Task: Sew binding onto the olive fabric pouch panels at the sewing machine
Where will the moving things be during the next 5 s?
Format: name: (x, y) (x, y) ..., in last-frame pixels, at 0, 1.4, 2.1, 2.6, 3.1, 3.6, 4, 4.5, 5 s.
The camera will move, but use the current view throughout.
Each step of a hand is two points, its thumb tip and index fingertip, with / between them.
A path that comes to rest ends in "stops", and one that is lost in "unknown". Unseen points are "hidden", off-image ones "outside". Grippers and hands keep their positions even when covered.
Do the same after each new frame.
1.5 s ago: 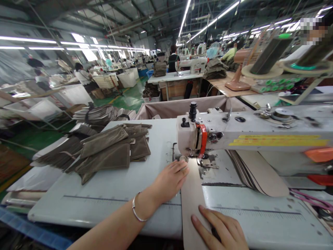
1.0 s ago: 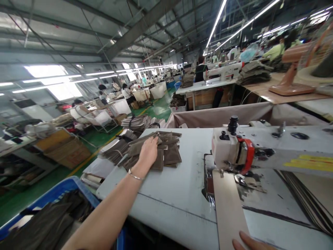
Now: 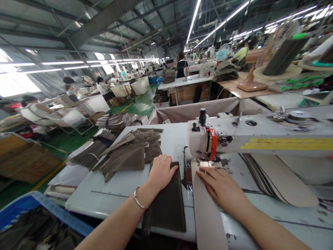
beige rounded panel: (208, 208) (214, 212) (214, 212) (214, 213) (208, 190) (207, 176) (206, 170) (204, 166) (204, 166)
olive fabric pouch panel: (166, 198) (189, 199) (190, 197) (190, 198) (186, 183) (185, 171) (184, 163) (182, 152) (182, 146)
left hand: (178, 167)/(173, 165) (195, 164)/(197, 166) (198, 175)/(202, 170) (198, 181)/(202, 174) (203, 226)/(210, 219) (202, 203)/(208, 198) (199, 190)/(205, 187) (198, 175)/(202, 174) (196, 167)/(201, 166)
right hand: (208, 182)/(198, 173) (207, 180)/(201, 167) (208, 181)/(200, 170) (209, 190)/(202, 177) (213, 203)/(203, 188) (214, 205)/(205, 188) (213, 202)/(203, 186) (208, 190)/(202, 175) (205, 184)/(201, 168)

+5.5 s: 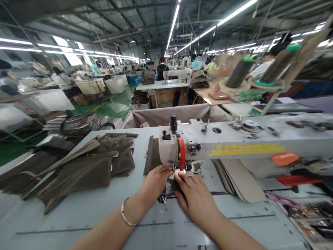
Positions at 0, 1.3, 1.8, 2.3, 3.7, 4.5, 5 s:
beige rounded panel: hidden (192, 216) (182, 219) (180, 216) hidden (189, 216) (189, 222)
olive fabric pouch panel: hidden hidden hidden hidden (104, 167) (167, 220) (164, 224)
left hand: (169, 175)/(174, 175) (172, 197)/(176, 188) (175, 201)/(178, 188) (172, 196)/(178, 186) (94, 157)/(94, 150) (161, 180)/(161, 177) (169, 174)/(169, 175)

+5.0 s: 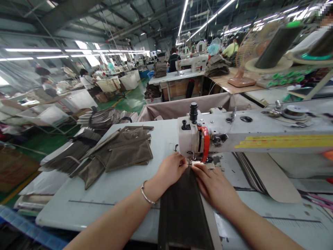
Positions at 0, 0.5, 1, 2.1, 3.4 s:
beige rounded panel: (208, 212) (209, 212) (208, 212) (201, 189) (197, 167)
olive fabric pouch panel: (183, 210) (184, 207) (184, 206) (179, 188) (174, 154)
left hand: (186, 165)/(186, 166) (187, 163)/(187, 164) (190, 172)/(193, 170) (193, 233)/(201, 226) (189, 177)/(193, 176)
right hand: (198, 180)/(193, 168) (199, 179)/(193, 166) (200, 180)/(193, 170) (210, 219)/(198, 203) (200, 193)/(194, 180)

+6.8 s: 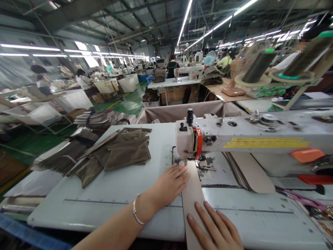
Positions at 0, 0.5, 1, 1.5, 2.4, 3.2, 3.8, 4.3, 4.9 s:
beige rounded panel: (194, 203) (193, 201) (192, 199) (191, 198) (202, 210) (201, 208) (200, 207) (196, 197) (195, 186)
olive fabric pouch panel: (127, 153) (127, 153) (127, 153) (107, 167) (179, 208) (178, 205) (178, 202) (176, 195) (174, 183)
left hand: (187, 186)/(191, 176) (186, 183)/(191, 173) (150, 163)/(156, 153) (125, 164)/(132, 154) (182, 168)/(183, 168) (183, 163)/(183, 164) (185, 173)/(189, 170) (191, 240)/(194, 219) (187, 217)/(193, 213)
right hand: (201, 239)/(190, 219) (198, 233)/(187, 212) unknown

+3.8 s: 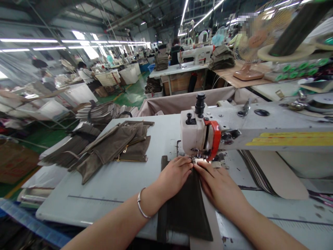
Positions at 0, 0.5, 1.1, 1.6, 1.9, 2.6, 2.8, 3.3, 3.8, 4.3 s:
beige rounded panel: (209, 210) (205, 199) (204, 187) (201, 173) (200, 168) (199, 162) (199, 163) (197, 161) stops
olive fabric pouch panel: (184, 201) (182, 195) (179, 182) (178, 166) (177, 158) (175, 148) (176, 148) (175, 145) stops
left hand: (192, 171)/(196, 167) (200, 249)/(203, 225) (195, 222)/(202, 218) (192, 197)/(197, 194) (191, 186)/(196, 184) (188, 167)/(194, 166) (188, 166)/(194, 167) (187, 161)/(193, 162) stops
right hand: (203, 179)/(195, 166) (215, 226)/(200, 207) (214, 220)/(201, 205) (209, 207)/(198, 192) (205, 197)/(196, 184) (200, 180)/(196, 170) (200, 181)/(195, 170) (199, 179)/(194, 165) stops

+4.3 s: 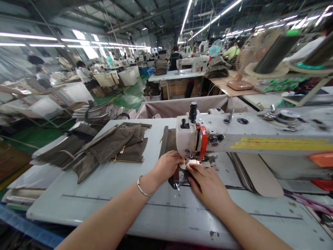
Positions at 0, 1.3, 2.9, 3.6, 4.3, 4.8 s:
beige rounded panel: (191, 162) (174, 209) outside outside outside hidden
olive fabric pouch panel: (170, 146) (149, 205) (165, 218) outside outside hidden
left hand: (180, 162)/(185, 164) (145, 244)/(151, 244) outside/(137, 243) outside outside unknown
right hand: (192, 179)/(187, 167) (194, 188)/(188, 181) (199, 204)/(196, 198) outside outside (259, 192)/(259, 178)

